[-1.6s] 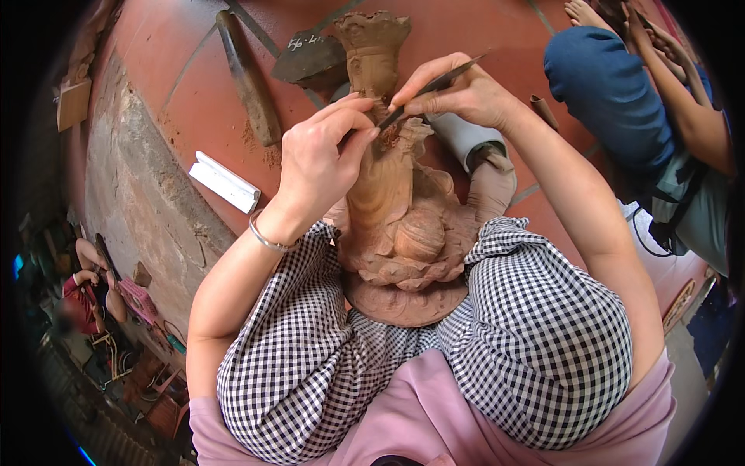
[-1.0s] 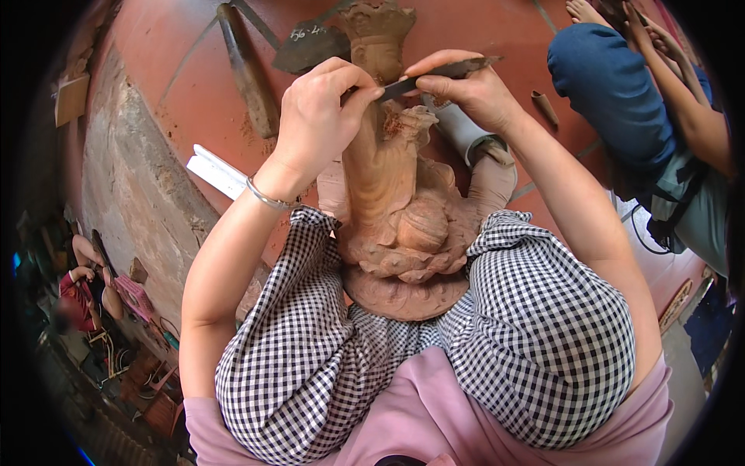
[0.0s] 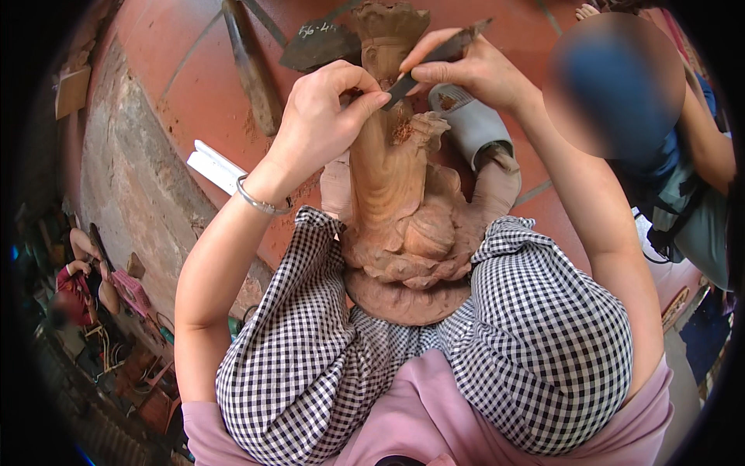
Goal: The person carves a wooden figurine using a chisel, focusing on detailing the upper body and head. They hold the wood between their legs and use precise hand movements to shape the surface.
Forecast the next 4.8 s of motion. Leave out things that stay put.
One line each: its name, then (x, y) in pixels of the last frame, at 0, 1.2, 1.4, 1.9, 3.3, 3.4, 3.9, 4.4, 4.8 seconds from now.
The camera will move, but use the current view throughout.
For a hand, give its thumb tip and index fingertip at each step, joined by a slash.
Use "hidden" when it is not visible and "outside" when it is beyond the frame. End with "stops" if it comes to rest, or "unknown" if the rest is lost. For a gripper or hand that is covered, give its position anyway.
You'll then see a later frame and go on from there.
flat metal carving blade: (433, 61) (401, 36) (408, 32) (387, 27) (444, 77) (445, 78) (449, 85) (446, 68) (446, 68)
left hand: (383, 97)/(373, 93) (368, 80)/(360, 79) (370, 80)/(362, 81) (368, 82)/(364, 88) (380, 115)/(375, 107) (382, 124)/(378, 116) (380, 117)/(372, 114) (384, 102)/(377, 101) (380, 105)/(373, 99)
right hand: (416, 71)/(403, 65) (384, 45)/(382, 48) (386, 46)/(387, 52) (365, 44)/(372, 50) (404, 102)/(408, 97) (406, 112)/(410, 106) (411, 107)/(404, 108) (414, 92)/(404, 90) (410, 89)/(403, 93)

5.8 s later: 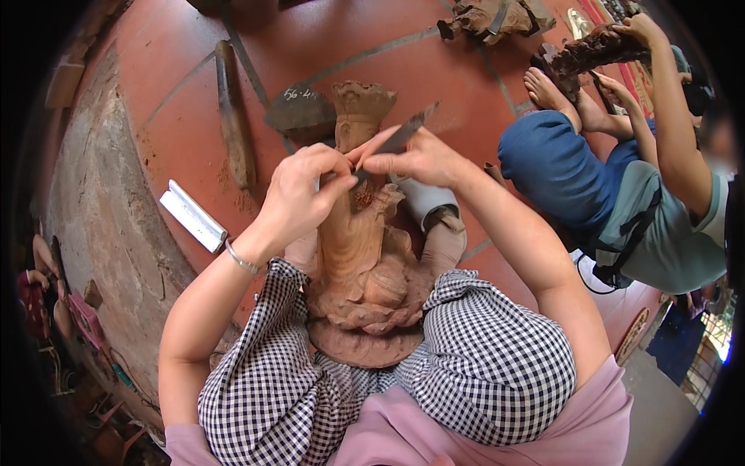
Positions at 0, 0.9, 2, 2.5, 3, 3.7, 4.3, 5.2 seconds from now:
flat metal carving blade: (396, 140) (391, 125) (389, 128) (386, 124) (370, 132) (363, 103) (347, 126) (357, 110)
left hand: (349, 176)/(342, 172) (347, 165)/(338, 160) (345, 168)/(338, 161) (341, 165)/(336, 160) (339, 170)/(335, 166) (332, 142)/(330, 142) (339, 164)/(337, 164) (340, 150)/(338, 152)
right hand: (367, 166)/(361, 164) (359, 160)/(357, 159) (355, 155)/(357, 158) (348, 157)/(355, 162) (340, 159)/(351, 161) (334, 130)/(339, 130) (335, 133)/(335, 125) (342, 117)/(344, 113)

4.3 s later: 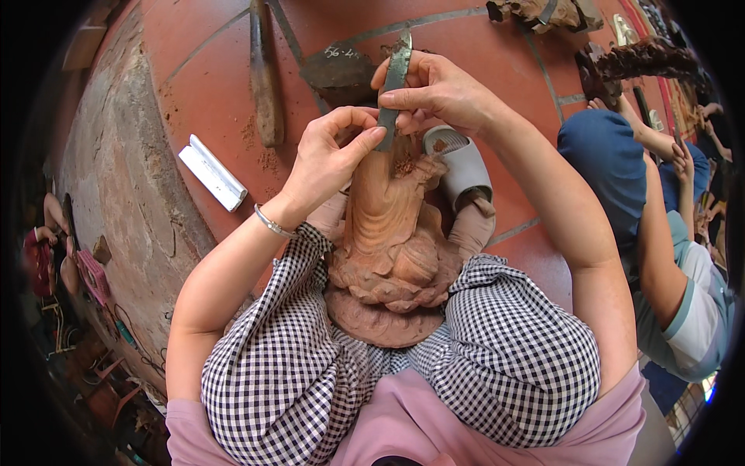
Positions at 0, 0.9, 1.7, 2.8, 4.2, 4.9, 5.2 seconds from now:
flat metal carving blade: (395, 90) (406, 74) (398, 63) (379, 63) (434, 125) (417, 136) (425, 113)
left hand: (381, 128)/(378, 128) (383, 114)/(379, 116) (377, 108)/(374, 113) (371, 105)/(370, 118) (370, 151)/(373, 136) (371, 169)/(365, 165) (376, 148)/(372, 143)
right hand: (382, 95)/(380, 87) (390, 79)/(392, 75) (383, 76)/(386, 71) (367, 70)/(367, 65) (401, 140)/(404, 130) (388, 174)/(395, 157) (394, 150)/(395, 141)

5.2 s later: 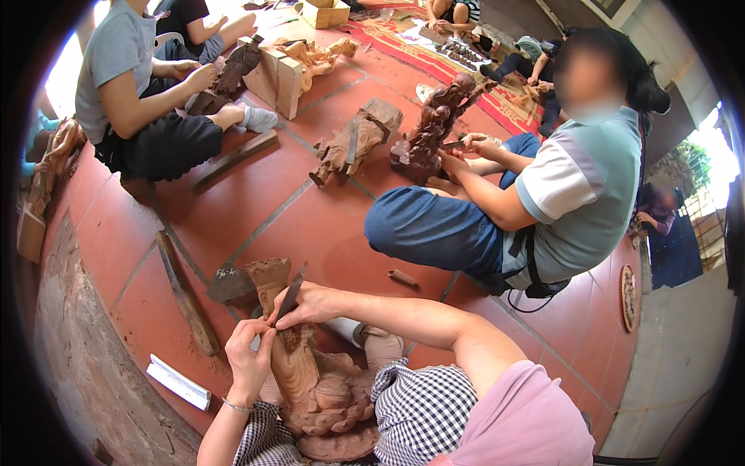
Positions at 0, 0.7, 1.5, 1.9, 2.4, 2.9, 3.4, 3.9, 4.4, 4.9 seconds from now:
flat metal carving blade: (289, 299) (280, 298) (271, 304) (264, 308) (279, 305) (281, 283) (290, 323) (266, 304) (301, 268) (299, 298)
left hand: (271, 336)/(266, 334) (263, 335)/(260, 335) (258, 331)/(258, 333) (259, 337)/(257, 343) (266, 342)/(265, 340) (267, 331)/(265, 329) (275, 350)/(270, 348) (273, 349)/(269, 347) (268, 344)/(247, 323) (274, 338)/(274, 330)
right hand: (281, 333)/(280, 326) (274, 334)/(269, 323) (270, 335)/(268, 325) (267, 336)/(264, 326) (272, 342)/(268, 328) (274, 327)/(273, 317) (282, 345)/(270, 336) (280, 337)/(268, 330) (279, 301)/(276, 296) (293, 317)/(287, 316)

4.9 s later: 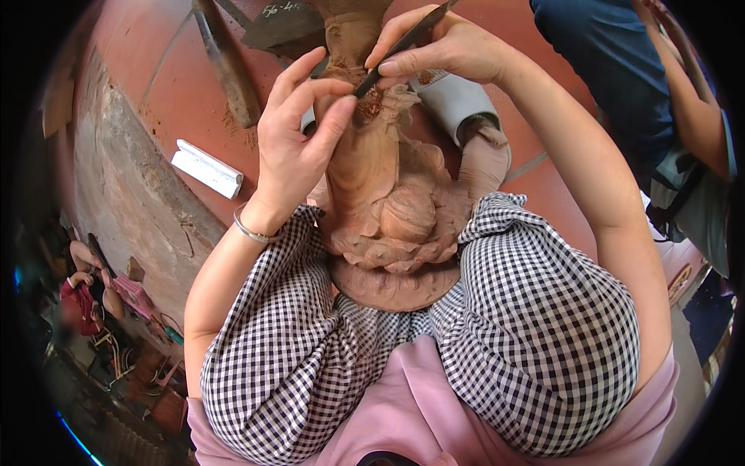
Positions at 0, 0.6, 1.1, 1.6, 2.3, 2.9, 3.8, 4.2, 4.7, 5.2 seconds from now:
flat metal carving blade: (403, 44) (393, 67) (387, 64) (389, 52) (386, 52) (378, 61) (440, 18) (442, 48) (331, 59) (397, 88)
left hand: (341, 102)/(343, 88) (346, 117)/(342, 112) (347, 101)/(342, 97) (343, 92)/(337, 90) (340, 101)/(336, 97) (344, 101)/(338, 98) (364, 167)/(321, 85) (334, 115)/(325, 77) (337, 121)/(331, 118) (378, 163)/(368, 156)
right hand: (383, 72)/(373, 69) (391, 43)/(388, 65) (401, 29)/(392, 53) (406, 28)/(394, 54) (389, 17)/(383, 47) (384, 34)/(379, 62) outside/(455, 12) (423, 20)/(430, 36) (405, 57)/(409, 64) (370, 140)/(368, 125)

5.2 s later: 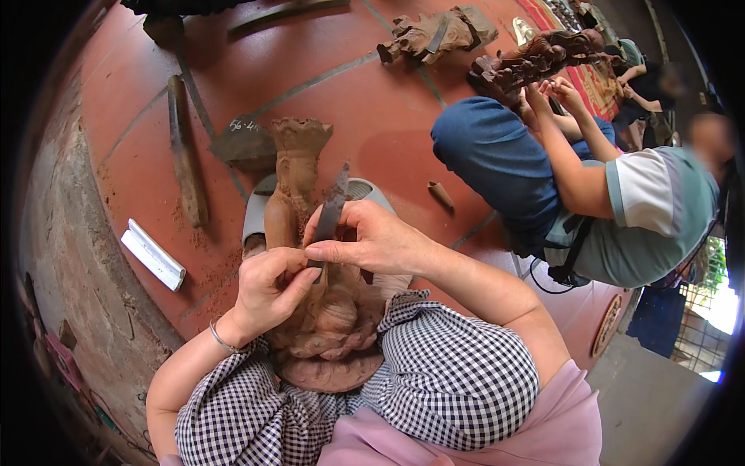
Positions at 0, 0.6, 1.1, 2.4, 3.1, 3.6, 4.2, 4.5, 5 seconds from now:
flat metal carving blade: (329, 216) (357, 198) (364, 228) (360, 229) (376, 227) (391, 236) (395, 236) (396, 238) (399, 245)
left hand: (314, 272)/(307, 266) (295, 271)/(300, 254) (285, 258)/(298, 243) (320, 284)/(305, 244) (294, 246)/(302, 240) (282, 244)/(298, 222) (286, 246)/(300, 221) stops
right hand: (311, 255)/(307, 243) (335, 202)/(336, 215) (349, 245)/(355, 260) (346, 241)/(349, 258) (358, 231)/(362, 233) (356, 251)/(362, 250) (365, 246)/(371, 246) (363, 248)/(361, 245) (363, 252)/(363, 249)

